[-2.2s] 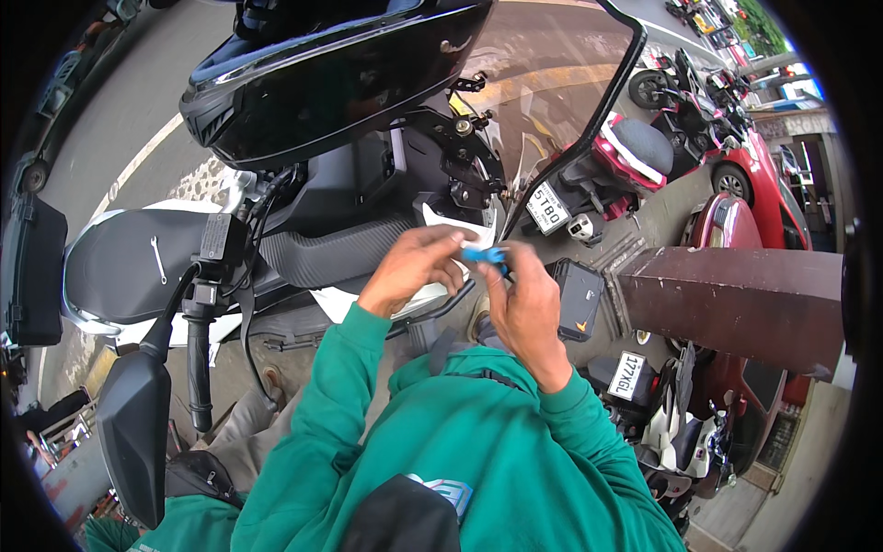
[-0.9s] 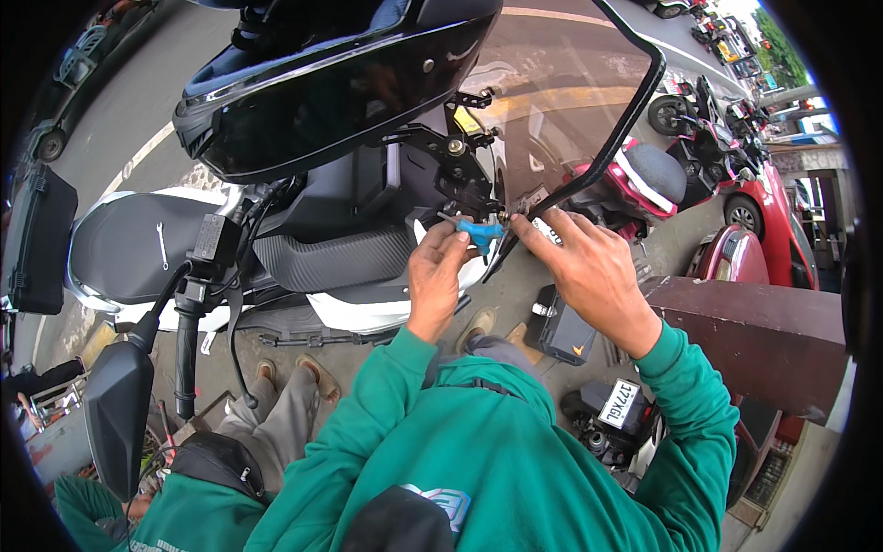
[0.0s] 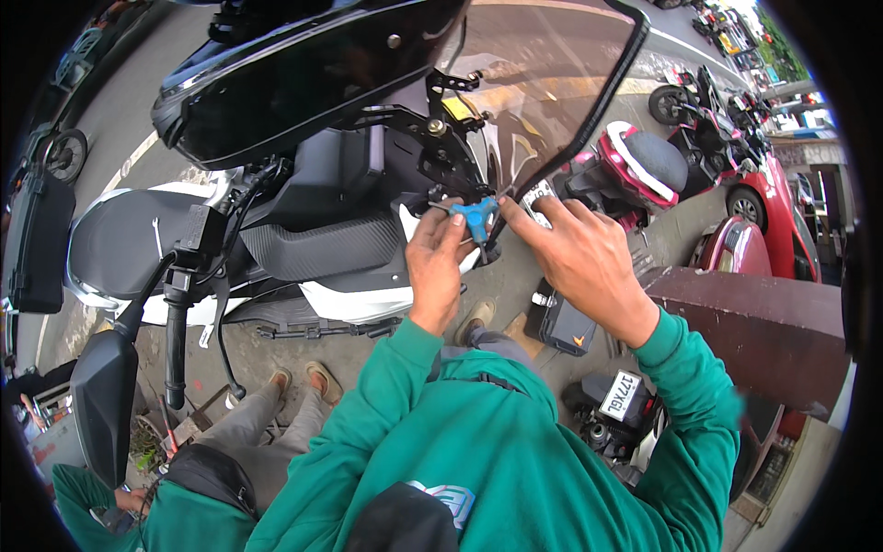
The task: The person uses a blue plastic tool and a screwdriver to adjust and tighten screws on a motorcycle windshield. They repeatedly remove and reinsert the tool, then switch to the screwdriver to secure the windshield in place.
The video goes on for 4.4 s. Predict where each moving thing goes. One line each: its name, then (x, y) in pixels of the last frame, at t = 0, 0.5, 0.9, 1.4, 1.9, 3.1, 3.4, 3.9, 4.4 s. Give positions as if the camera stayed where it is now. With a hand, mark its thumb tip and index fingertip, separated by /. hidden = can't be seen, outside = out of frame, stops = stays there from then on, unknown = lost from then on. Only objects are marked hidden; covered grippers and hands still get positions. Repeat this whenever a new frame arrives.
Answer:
blue Y-shaped hex tool: (476, 215) (407, 278) (442, 277) (459, 228) (457, 221) (481, 228) (484, 214) (482, 205) (482, 202)
left hand: (459, 214)/(459, 200) (389, 273)/(383, 259) (424, 282)/(420, 262) (436, 214)/(457, 186) (464, 214)/(473, 199) (503, 197)/(502, 159) (569, 178)/(544, 141) (584, 183)/(553, 143) (588, 183)/(555, 143)
right hand: (543, 238)/(511, 204) (503, 279)/(508, 241) (436, 293)/(433, 306) (452, 238)/(467, 220) (441, 229)/(469, 206) (458, 203)/(451, 194) (464, 201)/(448, 201) (461, 197)/(452, 190) (498, 207)/(476, 190)

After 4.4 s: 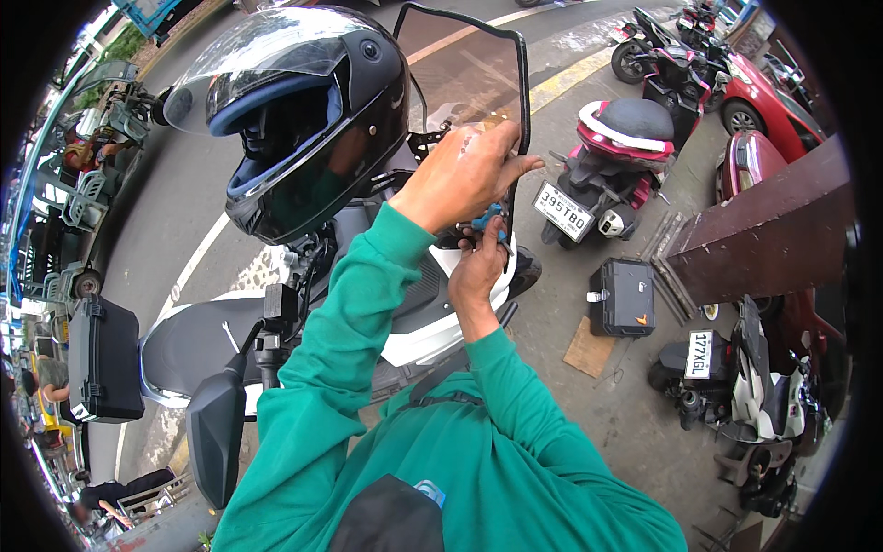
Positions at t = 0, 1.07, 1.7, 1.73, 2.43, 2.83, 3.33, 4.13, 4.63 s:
blue Y-shaped hex tool: (488, 219) (481, 234) (532, 279) (535, 279) (568, 292) (582, 281) (596, 323) (632, 297) (631, 296)
left hand: (539, 165)/(506, 149) (529, 176)/(499, 155) (434, 218)/(431, 214) (438, 223)/(435, 216) (436, 240)/(434, 233) (409, 255)/(407, 252) (386, 252)/(378, 246) (497, 320)/(477, 311) (561, 312)/(552, 302)
right hand: (501, 218)/(481, 212) (498, 229)/(491, 219) (550, 273)/(547, 263) (554, 275)/(550, 265) (576, 294)/(566, 295) (581, 282)/(572, 288) (590, 331)/(588, 333) (625, 305)/(630, 308) (638, 323)/(643, 327)

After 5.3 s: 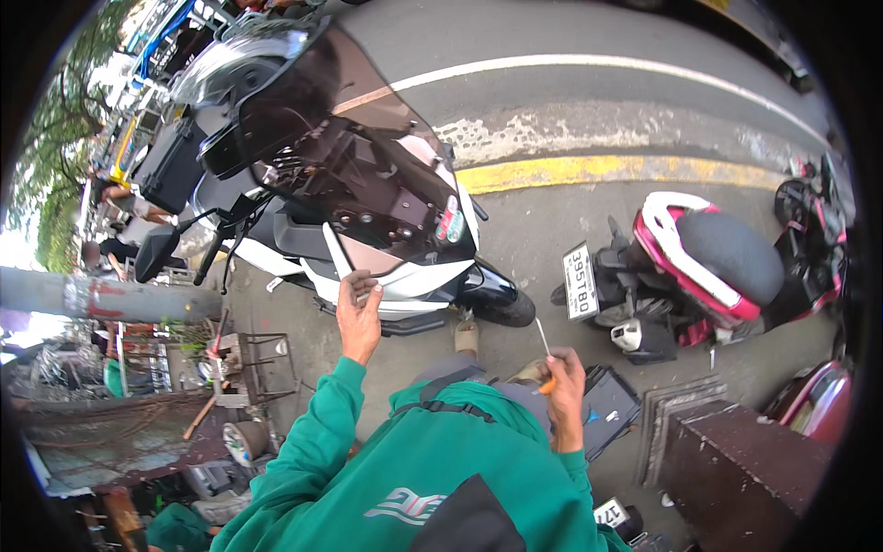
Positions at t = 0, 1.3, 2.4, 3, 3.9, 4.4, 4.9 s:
orange T-handle screwdriver: (550, 381) (455, 258) (440, 261) (353, 346) (404, 288) (450, 262) (423, 260)
left hand: (375, 287)/(369, 278) (389, 238)/(409, 240) (377, 244)/(393, 243) (335, 308)/(342, 301) (410, 355)/(418, 349) (450, 319)/(443, 317) (347, 277)/(326, 259)
right hand: (549, 358)/(546, 355) (453, 259)/(451, 256) (454, 274)/(454, 265) (365, 317)/(369, 319) (424, 278)/(413, 272) (454, 240)/(445, 241) (431, 237)/(429, 247)

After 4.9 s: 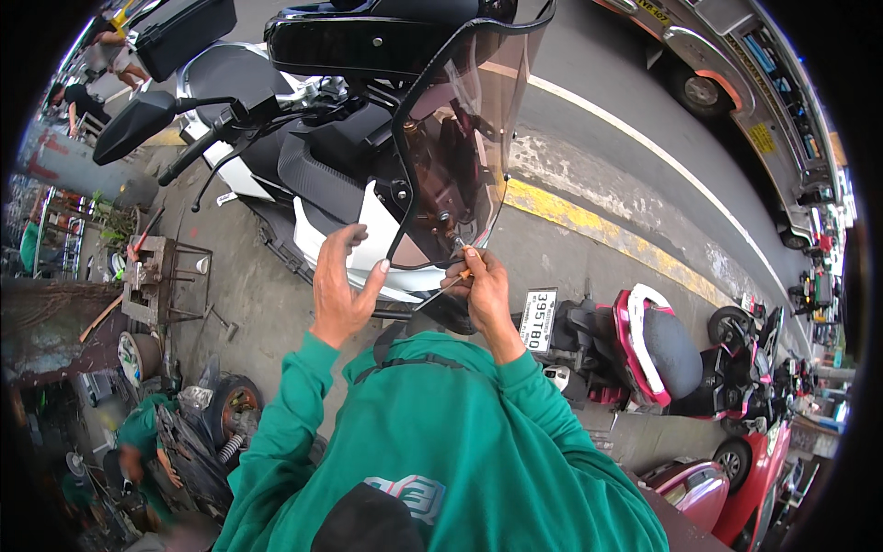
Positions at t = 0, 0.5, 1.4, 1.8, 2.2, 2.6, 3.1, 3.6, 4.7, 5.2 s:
orange T-handle screwdriver: (464, 275) (463, 276) (463, 258) (466, 256) (473, 260) (473, 258) (469, 257) (470, 256) (466, 256) (462, 257)
left hand: (384, 264)/(365, 232) (392, 220)/(427, 222) (428, 263)/(437, 243) (417, 264)/(420, 234) (407, 268)/(399, 230) (430, 291)/(425, 285) (461, 250)/(470, 256) (454, 256)/(467, 258) (459, 245)/(461, 258) (452, 254)/(463, 261)
right hand: (471, 249)/(459, 255) (472, 253)/(459, 257) (464, 247)/(460, 258) (463, 257)/(471, 254) (470, 258)/(473, 263) (474, 262)/(486, 248) (474, 277)/(468, 261) (469, 264)/(465, 270) (468, 261)/(467, 255) (479, 271)/(468, 252)

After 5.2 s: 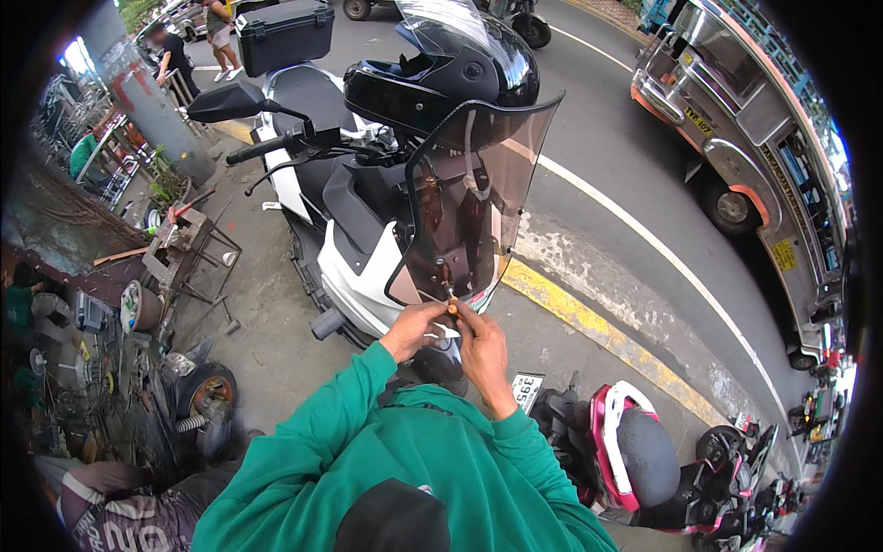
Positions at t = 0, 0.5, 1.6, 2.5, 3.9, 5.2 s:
orange T-handle screwdriver: (453, 309) (468, 318) (474, 324) (460, 312) stops
left hand: (445, 304)/(453, 314) (403, 341)/(409, 341) (458, 335)/(468, 315) (453, 306)/(463, 313) stops
right hand: (464, 324)/(458, 305) (461, 321)/(474, 310) (485, 330)/(491, 332) (463, 327)/(465, 321) (461, 323)/(464, 308) (466, 324)/(463, 312)

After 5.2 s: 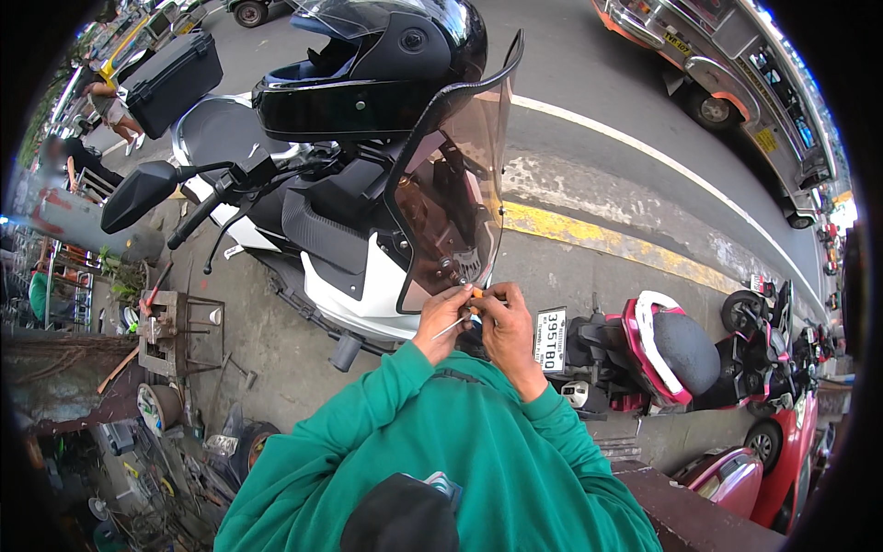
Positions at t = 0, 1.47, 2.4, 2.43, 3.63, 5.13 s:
orange T-handle screwdriver: (475, 295) (466, 274) (474, 314) (474, 314) (470, 298) (484, 299)
left hand: (467, 284)/(478, 292) (452, 276)/(473, 285) (456, 345)/(455, 332) (456, 345)/(455, 332) (461, 299)/(467, 306) (439, 309)/(456, 310)
right hand: (488, 307)/(482, 297) (477, 275)/(479, 266) (479, 289)/(478, 288) (478, 290)/(477, 288) (478, 298)/(474, 292) (483, 306)/(483, 303)

